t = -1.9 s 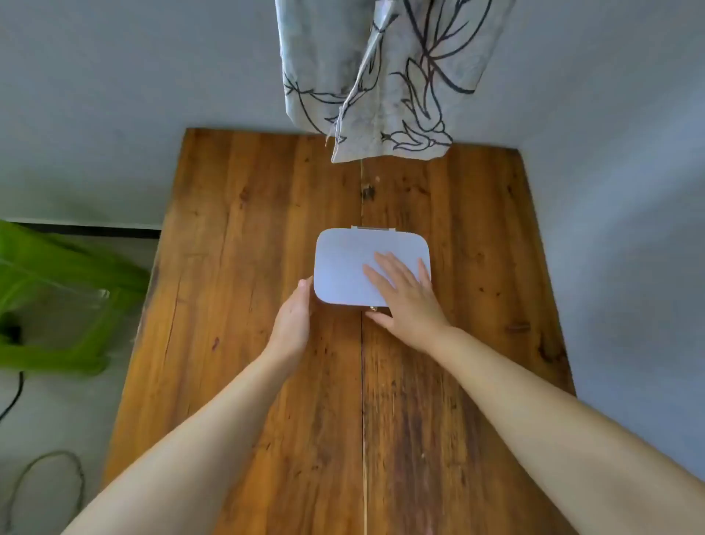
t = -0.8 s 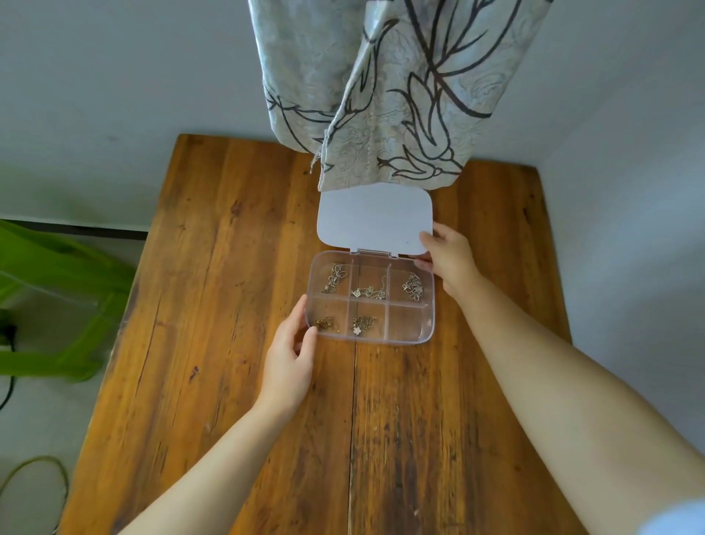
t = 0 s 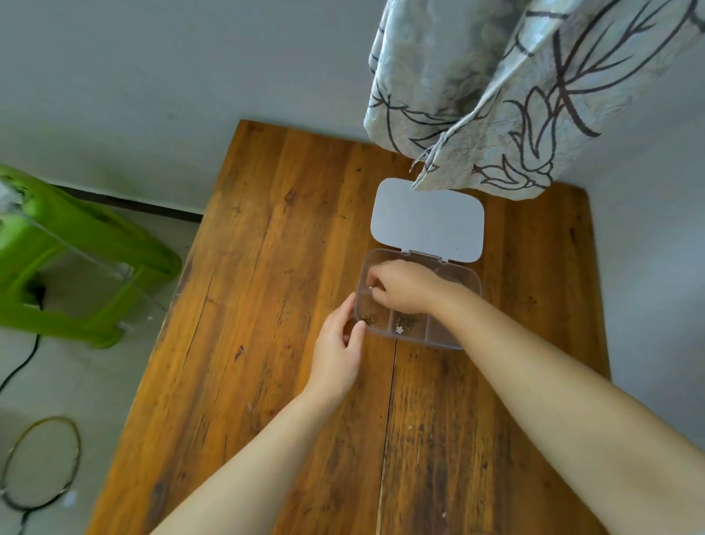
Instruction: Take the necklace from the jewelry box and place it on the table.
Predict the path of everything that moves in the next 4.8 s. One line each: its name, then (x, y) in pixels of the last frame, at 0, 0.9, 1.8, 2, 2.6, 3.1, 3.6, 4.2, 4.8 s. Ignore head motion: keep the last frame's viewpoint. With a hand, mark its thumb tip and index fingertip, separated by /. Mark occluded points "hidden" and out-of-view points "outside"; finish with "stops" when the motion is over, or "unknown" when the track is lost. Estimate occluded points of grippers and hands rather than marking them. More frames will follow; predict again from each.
silver necklace with round white pendant: hidden (344, 365) (223, 440) (220, 443) (235, 477) stops
silver necklace with butterfly pendant: (410, 293) (410, 293) (410, 293) (410, 293) (410, 293) (410, 293) (406, 296) (401, 299) (399, 320)
left hand: (361, 318)/(354, 287) (325, 352)/(323, 383) (272, 365)/(248, 366) (268, 366)/(258, 357) (319, 346)/(325, 318) (362, 325)/(363, 319) (362, 323)/(363, 321) (361, 323)/(363, 322) (417, 318)/(429, 302)
right hand: (373, 286)/(370, 286) (389, 340)/(377, 341) (227, 488)/(222, 499) (227, 493)/(218, 509) (349, 425)/(342, 429) (416, 283)/(396, 278) (404, 294)/(402, 295) (403, 295)/(399, 294) (413, 304)/(391, 312)

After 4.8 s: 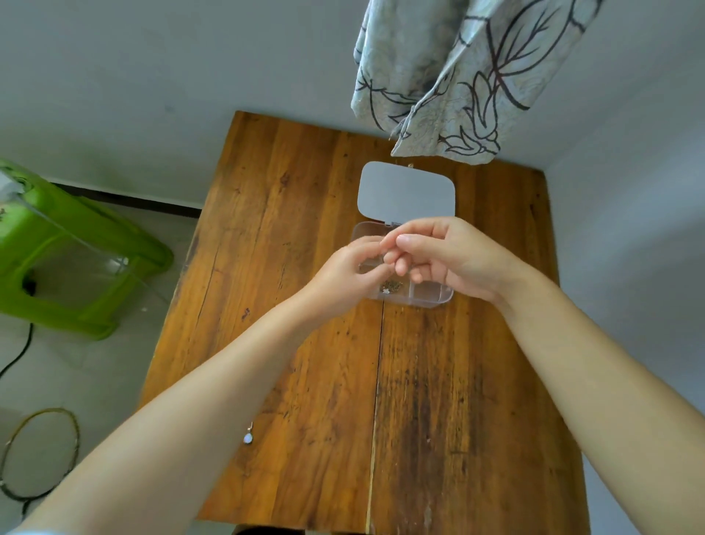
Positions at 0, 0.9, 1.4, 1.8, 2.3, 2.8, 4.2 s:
silver necklace with butterfly pendant: (386, 252) (312, 389) stops
silver necklace with white heart pendant: (434, 259) (434, 259) (434, 259) (434, 259) (434, 259) hidden (424, 307)
left hand: (400, 260)/(409, 250) (318, 338)/(301, 345) (325, 331)/(318, 326) (327, 308)/(334, 291) (359, 291)/(358, 283) (363, 285)/(360, 285) (411, 304)/(405, 332)
right hand: (396, 243)/(379, 248) (310, 434)/(303, 437) (313, 434)/(306, 453) (383, 386)/(369, 408) (454, 260)/(437, 251) (448, 259)/(447, 268) (458, 312)/(439, 310)

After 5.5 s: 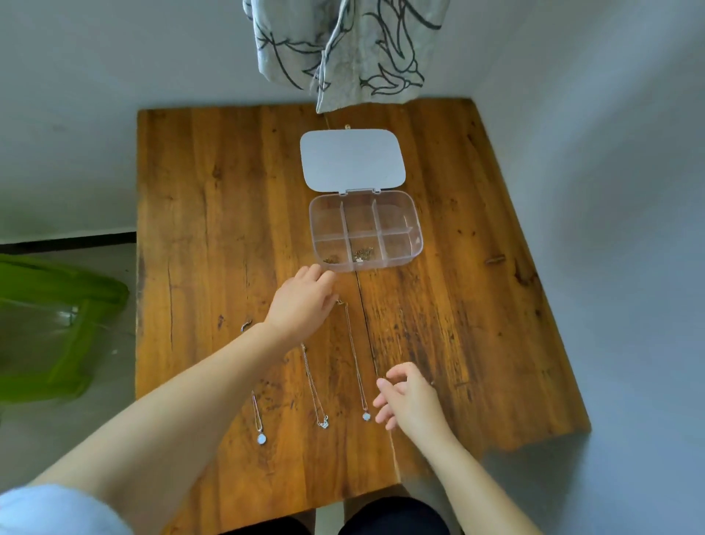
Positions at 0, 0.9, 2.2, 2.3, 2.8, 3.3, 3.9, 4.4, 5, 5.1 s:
gold necklace with red flower pendant: (332, 259) (329, 264) (409, 251) (423, 257) (417, 353) (408, 354) stops
thin gold necklace with white flower pendant: (362, 255) (362, 255) (362, 255) (362, 255) (362, 255) (362, 255) (362, 255) (375, 246) (396, 230) (412, 230)
left hand: (335, 289)/(334, 276) (322, 265)/(319, 252) (386, 253)/(386, 281) (390, 262)/(387, 290) (403, 293)/(389, 305) (402, 299)/(397, 284) (332, 265)/(327, 266) (337, 266)/(332, 266) (396, 245)/(394, 222) (409, 232)/(415, 239)
right hand: (378, 378)/(383, 371) (337, 260)/(338, 267) (440, 236)/(431, 235) (464, 251)/(455, 249) (433, 398)/(430, 394) (425, 401)/(429, 391) (381, 237)/(364, 242) (363, 254)/(358, 264) (400, 220)/(388, 219) (418, 213)/(408, 212)

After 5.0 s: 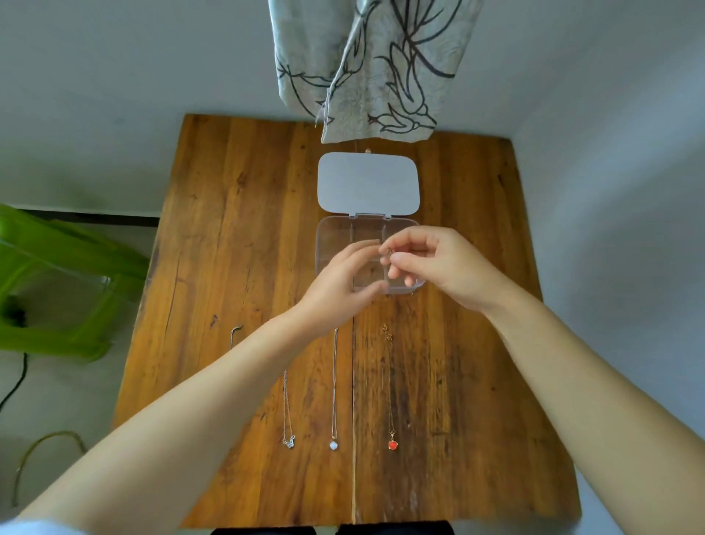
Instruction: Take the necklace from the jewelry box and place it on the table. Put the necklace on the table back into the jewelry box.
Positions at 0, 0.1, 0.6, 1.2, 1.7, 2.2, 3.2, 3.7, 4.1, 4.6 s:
silver necklace with round white pendant: (232, 336) (232, 336) (232, 336) (232, 336) (232, 336) (232, 336) (232, 397) (321, 244) (339, 238) (330, 247)
thin gold necklace with white flower pendant: (386, 265) (403, 267) (468, 287) (474, 373) (454, 386) (447, 379) stops
left hand: (386, 278)/(389, 255) (399, 268)/(405, 276) (438, 274)/(435, 299) (478, 314)/(453, 321) (454, 323)/(445, 314) (418, 324)/(410, 324) (232, 442)/(224, 444) (301, 259)/(300, 262) (319, 244)/(322, 248) (283, 392)/(275, 390)
right hand: (388, 255)/(377, 253) (407, 251)/(398, 248) (499, 290)/(495, 284) (469, 430)/(463, 429) (458, 433)/(460, 437) (449, 386)/(445, 390) (232, 372)/(238, 366) (341, 224)/(339, 222) (344, 227)/(342, 225) (294, 324)/(287, 325)

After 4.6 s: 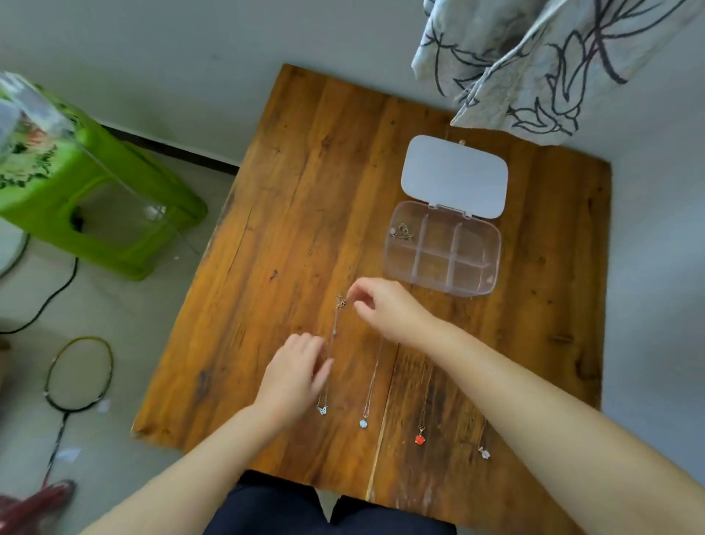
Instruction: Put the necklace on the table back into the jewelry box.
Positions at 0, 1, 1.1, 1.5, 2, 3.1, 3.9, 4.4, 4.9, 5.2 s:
silver necklace with butterfly pendant: (334, 334) (384, 307) (418, 277) (443, 234) (436, 247) stops
gold necklace with red flower pendant: (425, 397) (425, 397) (425, 397) (425, 397) (425, 397) (436, 372) (399, 264) stops
thin gold necklace with white flower pendant: (484, 441) (484, 441) (484, 441) (484, 441) (484, 441) (484, 441) (484, 441) (484, 441) (538, 435) (600, 436)
left hand: (329, 360)/(322, 357) (368, 319)/(373, 330) (392, 291)/(393, 310) (440, 229)/(439, 237) (459, 273)/(466, 276) (438, 331)/(442, 337) (396, 244)/(397, 247) (495, 339)/(508, 335) (482, 364)/(507, 367) (513, 424)/(512, 425)
right hand: (357, 299)/(348, 298) (407, 288)/(410, 296) (450, 261)/(457, 269) (473, 219)/(473, 212) (497, 286)/(492, 278) (427, 410)/(426, 411) (423, 261)/(410, 255) (526, 429)/(518, 421) (494, 444)/(498, 448) (569, 420)/(569, 415)

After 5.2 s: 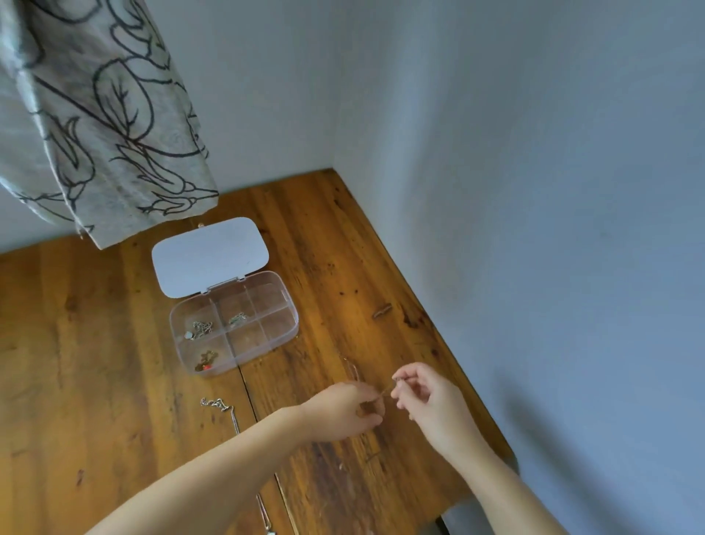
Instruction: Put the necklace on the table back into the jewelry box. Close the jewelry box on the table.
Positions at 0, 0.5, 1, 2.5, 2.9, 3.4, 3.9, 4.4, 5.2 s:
silver necklace with white heart pendant: (237, 430) (237, 430) (237, 430) (217, 483) (247, 450) (387, 359) (407, 356) (380, 354) (380, 354)
thin gold necklace with white flower pendant: (384, 393) (280, 335) (247, 336) (245, 345) stops
left hand: (378, 416)/(384, 414) (242, 364)/(251, 382) (231, 336)/(238, 338) (199, 413)/(199, 416) (212, 380)/(221, 378) (352, 295)/(359, 298) (376, 299)/(382, 303) (291, 289)/(301, 283) (178, 390)/(168, 382)
right hand: (395, 383)/(390, 379) (328, 299)/(318, 300) (252, 322)/(244, 324) (265, 520)/(268, 511) (315, 487)/(306, 482) (417, 423)/(413, 416) (430, 418)/(431, 418) (394, 347)/(391, 349) (260, 246)/(255, 240)

